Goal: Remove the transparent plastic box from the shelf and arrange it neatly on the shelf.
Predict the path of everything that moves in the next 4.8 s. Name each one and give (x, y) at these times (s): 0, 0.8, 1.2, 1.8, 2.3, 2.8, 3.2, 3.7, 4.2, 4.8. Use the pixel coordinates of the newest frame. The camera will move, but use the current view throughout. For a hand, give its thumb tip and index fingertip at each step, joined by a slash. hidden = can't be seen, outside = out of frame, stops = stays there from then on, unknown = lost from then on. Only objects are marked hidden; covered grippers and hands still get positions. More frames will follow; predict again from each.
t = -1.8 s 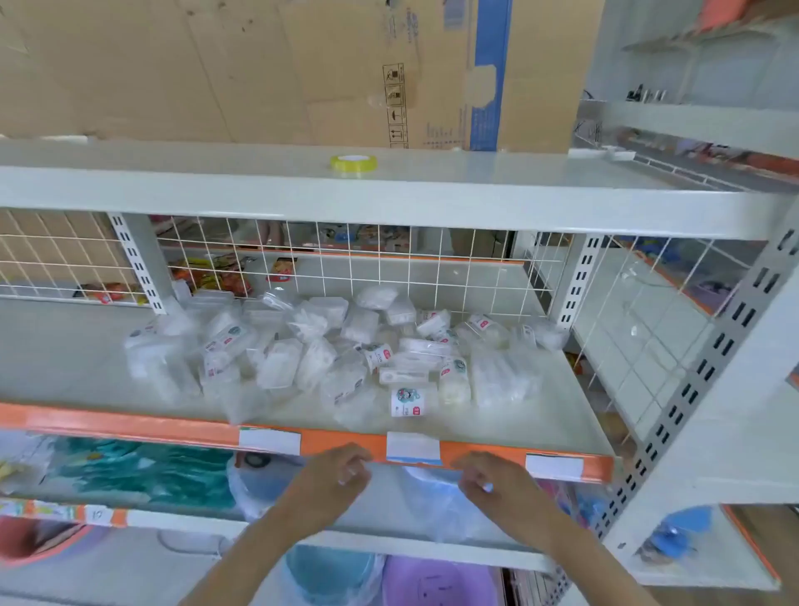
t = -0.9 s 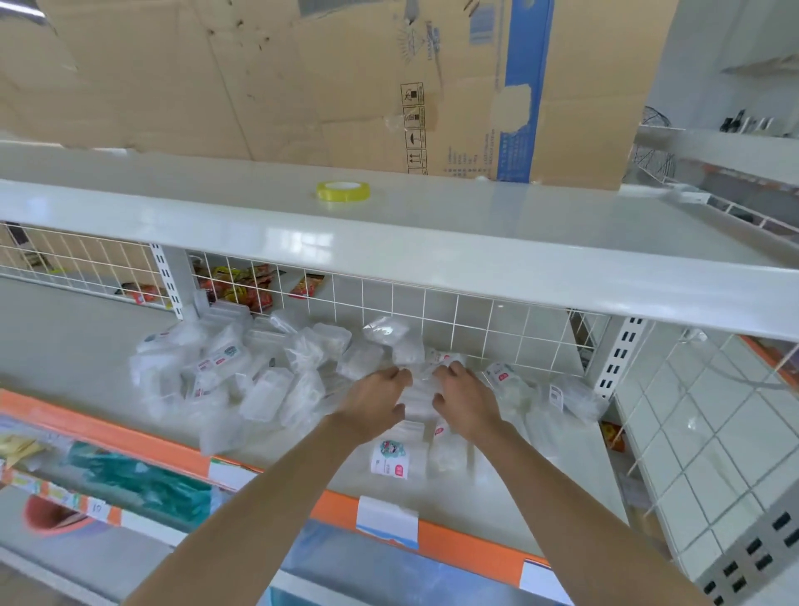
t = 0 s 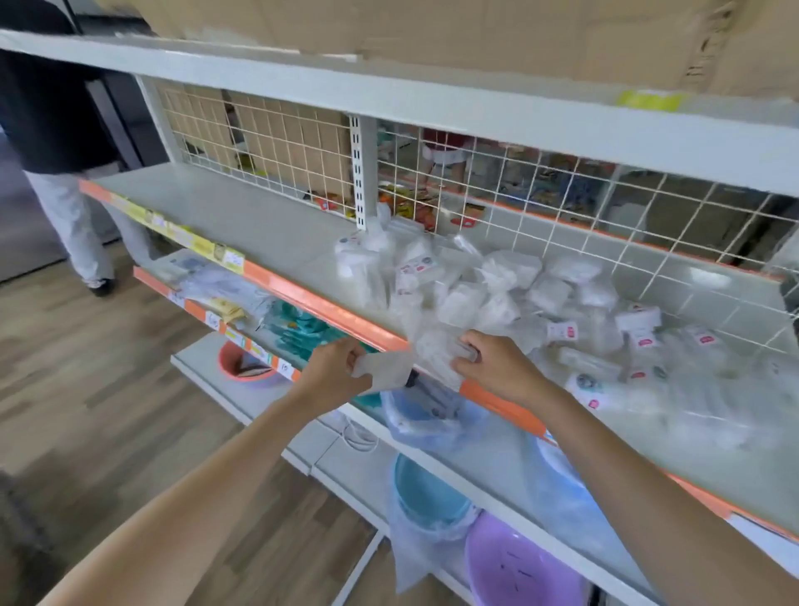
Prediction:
small transparent plastic box: (383, 370) (220, 317) (163, 266) (105, 230) (100, 187) (107, 171) (135, 168) (138, 167) (143, 175) (135, 172)
small transparent plastic box: (443, 352) (227, 275) (150, 217) (95, 198) (93, 160) (84, 150) (121, 148) (129, 152) (128, 152) (106, 135)
left hand: (364, 375)/(360, 361) (210, 323)/(208, 314) (151, 273)/(150, 264) (97, 238)/(95, 230) (93, 192)/(93, 186) (104, 174)/(102, 169) (129, 171)/(133, 165) (136, 173)/(137, 164) (141, 180)/(146, 171) (141, 185)/(149, 171)
right hand: (454, 361)/(470, 361) (277, 297)/(287, 297) (212, 248)/(220, 249) (149, 227)/(162, 228) (141, 191)/(150, 193) (133, 182)/(136, 181) (160, 176)/(171, 173) (163, 185)/(174, 180) (163, 185)/(174, 177) (137, 171)/(139, 162)

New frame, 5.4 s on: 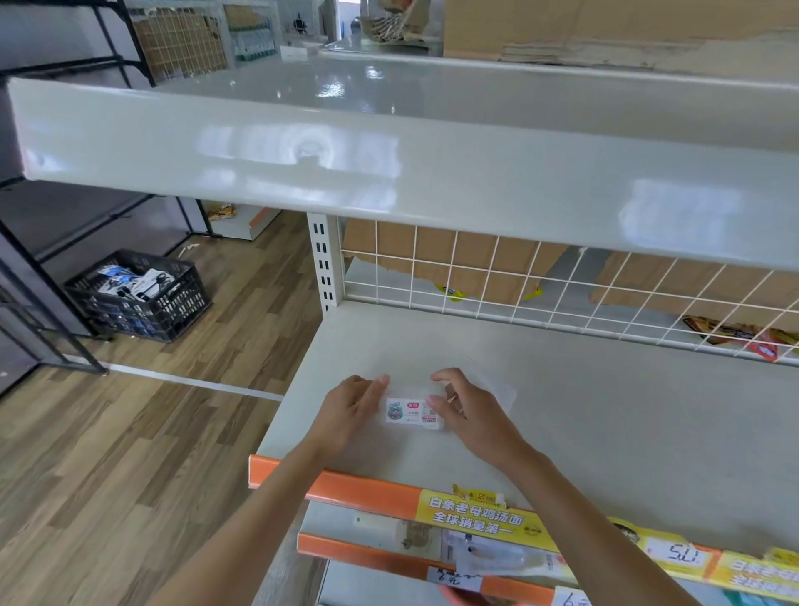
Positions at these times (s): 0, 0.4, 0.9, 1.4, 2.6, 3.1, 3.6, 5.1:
small transparent plastic box: (412, 412) (404, 391) (401, 348) (401, 321) stops
small transparent plastic box: (497, 395) (497, 395) (497, 395) (501, 378) (455, 377) (446, 325) stops
left hand: (387, 374)/(375, 409) (405, 404)/(393, 373) (385, 352)/(394, 332) (392, 347)/(399, 314) (411, 410)/(410, 382) (404, 400)/(410, 384) (555, 471)/(547, 474) outside
right hand: (430, 397)/(429, 377) (438, 412)/(426, 375) (444, 406)/(435, 377) (493, 383)/(489, 362) (468, 398)/(458, 384) (448, 351)/(449, 322) (619, 529)/(605, 517) outside

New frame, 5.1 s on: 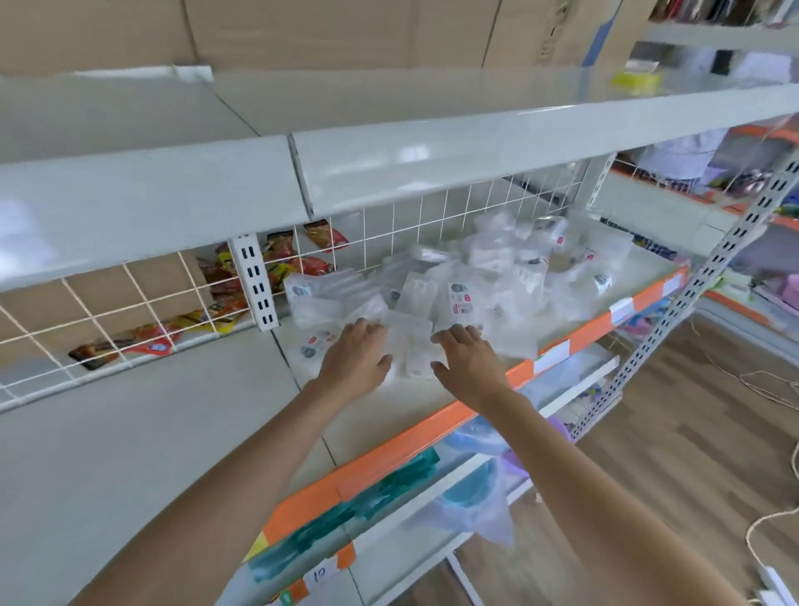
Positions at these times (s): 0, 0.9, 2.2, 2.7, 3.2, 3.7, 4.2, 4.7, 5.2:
small transparent plastic box: hidden (91, 595) outside outside outside outside outside outside outside
small transparent plastic box: (424, 356) (180, 520) outside outside outside outside outside outside outside
left hand: (388, 351)/(383, 327) outside/(50, 599) outside outside outside outside outside outside outside
right hand: (434, 358)/(434, 332) (189, 522)/(179, 488) outside outside outside outside outside outside outside

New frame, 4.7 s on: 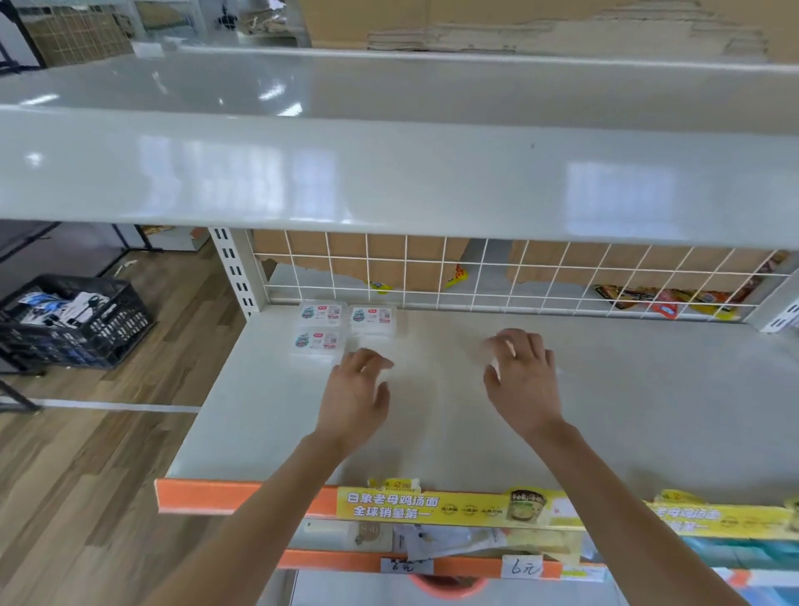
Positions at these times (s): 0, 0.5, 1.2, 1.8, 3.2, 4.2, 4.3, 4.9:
small transparent plastic box: (476, 393) (428, 415) (427, 394) (369, 346) hidden hidden hidden (373, 345)
small transparent plastic box: outside outside outside outside outside outside outside (775, 571)
small transparent plastic box: hidden hidden hidden hidden hidden outside outside (786, 508)
left hand: (380, 388)/(389, 368) (433, 440)/(434, 389) (425, 414)/(402, 361) (326, 423)/(333, 423) outside outside outside outside/(732, 530)
right hand: (495, 379)/(489, 350) (431, 402)/(431, 392) (444, 397)/(441, 371) (392, 386)/(378, 357) outside outside outside outside

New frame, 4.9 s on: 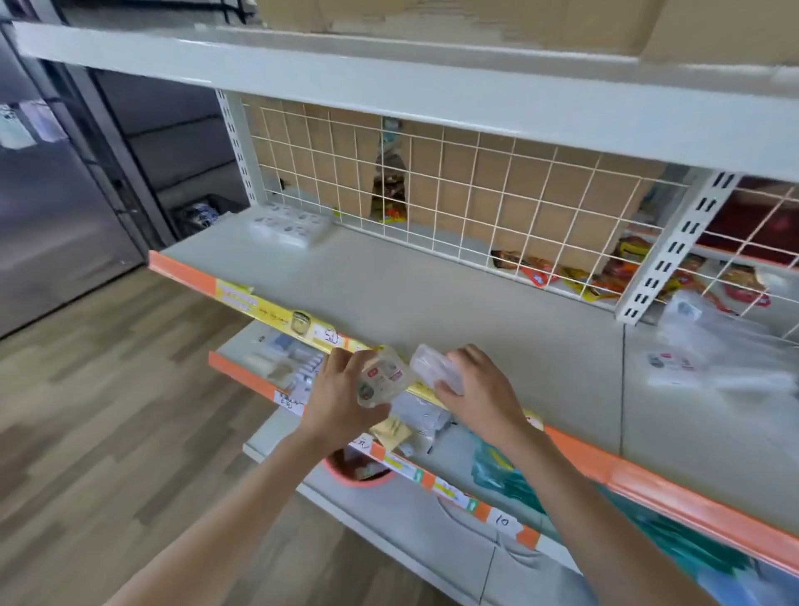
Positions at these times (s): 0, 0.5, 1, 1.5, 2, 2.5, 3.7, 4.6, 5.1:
small transparent plastic box: (382, 379) (270, 328) (289, 281) (304, 268) (272, 255) (252, 236) stops
small transparent plastic box: (436, 369) (321, 325) (328, 280) (351, 260) (361, 264) (361, 264) (297, 269) (280, 253) (281, 247)
left hand: (388, 405)/(374, 350) (269, 349)/(254, 311) (286, 293)/(286, 264) (293, 278)/(314, 259) (259, 260)/(274, 247) (258, 263)/(270, 250) (284, 262)/(303, 256) (252, 273)/(254, 261) (261, 272)/(264, 279)
right hand: (439, 378)/(453, 369) (320, 332)/(330, 318) (325, 283)/(336, 275) (332, 253)/(344, 241) (295, 279)/(307, 278) (298, 281)/(308, 276) (290, 277)/(311, 259) (289, 267)/(285, 253) (292, 265)/(295, 262)

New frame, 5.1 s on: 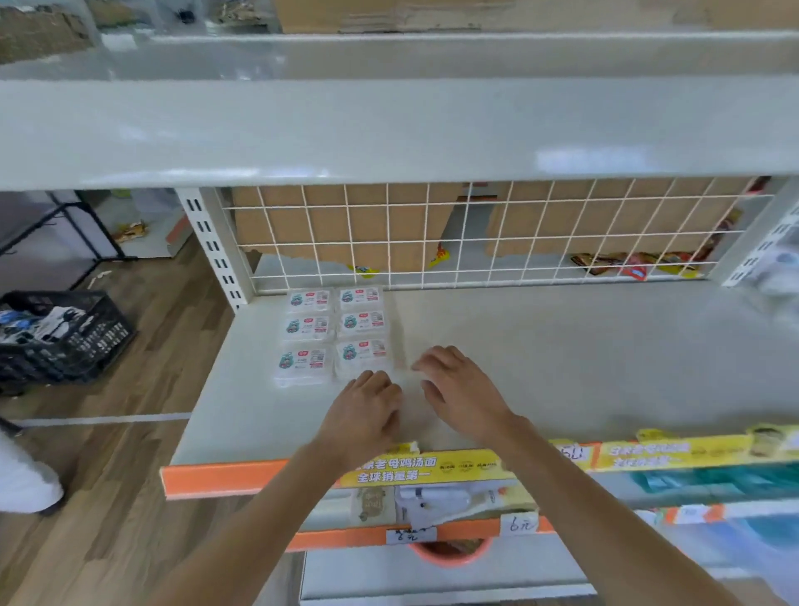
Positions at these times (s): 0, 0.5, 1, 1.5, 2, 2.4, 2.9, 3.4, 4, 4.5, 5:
small transparent plastic box: hidden hidden outside outside outside outside outside (624, 536) (446, 420) (444, 389) (317, 413)
small transparent plastic box: hidden hidden hidden hidden outside outside outside (646, 489) (479, 388) (486, 359) (399, 400)
left hand: (391, 411)/(387, 416) (693, 432)/(674, 434) outside outside outside outside (788, 453)/(751, 403) (598, 562)/(562, 497) (443, 436)/(408, 387) (429, 411)/(418, 375) (295, 446)/(312, 401)
right hand: (430, 380)/(417, 371) (789, 486)/(752, 466) outside outside outside outside outside (674, 527)/(630, 464) (486, 416)/(473, 378) (488, 383)/(478, 348) (411, 422)/(390, 390)

